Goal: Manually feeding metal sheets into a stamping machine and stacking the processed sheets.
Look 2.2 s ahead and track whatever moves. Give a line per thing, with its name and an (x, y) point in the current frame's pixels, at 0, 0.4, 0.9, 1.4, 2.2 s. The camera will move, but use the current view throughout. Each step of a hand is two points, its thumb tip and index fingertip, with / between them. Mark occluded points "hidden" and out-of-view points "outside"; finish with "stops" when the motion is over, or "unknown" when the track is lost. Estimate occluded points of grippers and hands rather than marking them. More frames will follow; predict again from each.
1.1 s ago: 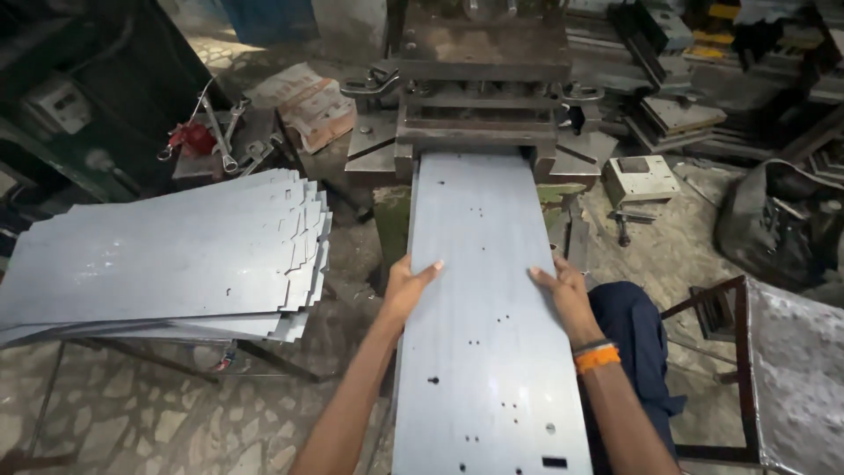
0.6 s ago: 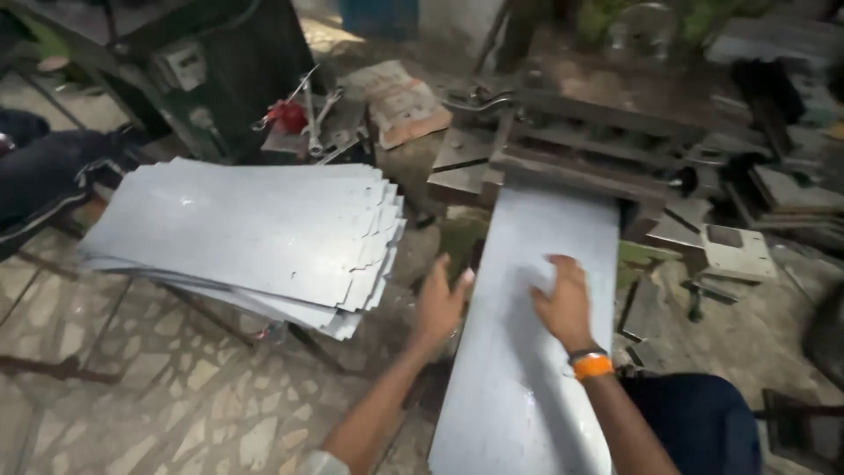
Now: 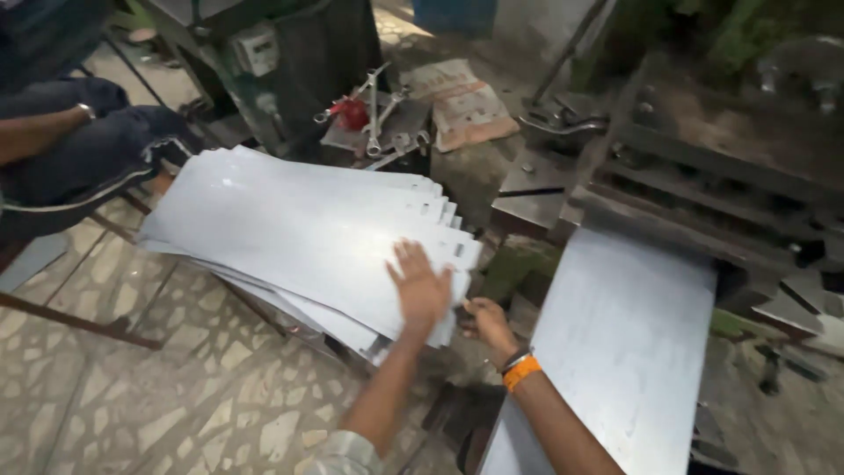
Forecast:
punched grey metal sheet: (316, 237) (355, 249) (470, 327) (649, 406) (688, 282)
left hand: (448, 269)/(414, 246) (376, 264)/(332, 249) (416, 305)/(394, 287) (581, 361)/(572, 336) (639, 246)/(631, 234)
right hand: (465, 303)/(472, 303) (475, 295)/(483, 295) (696, 389)/(634, 397) (715, 435)/(712, 428) (753, 297)/(759, 291)

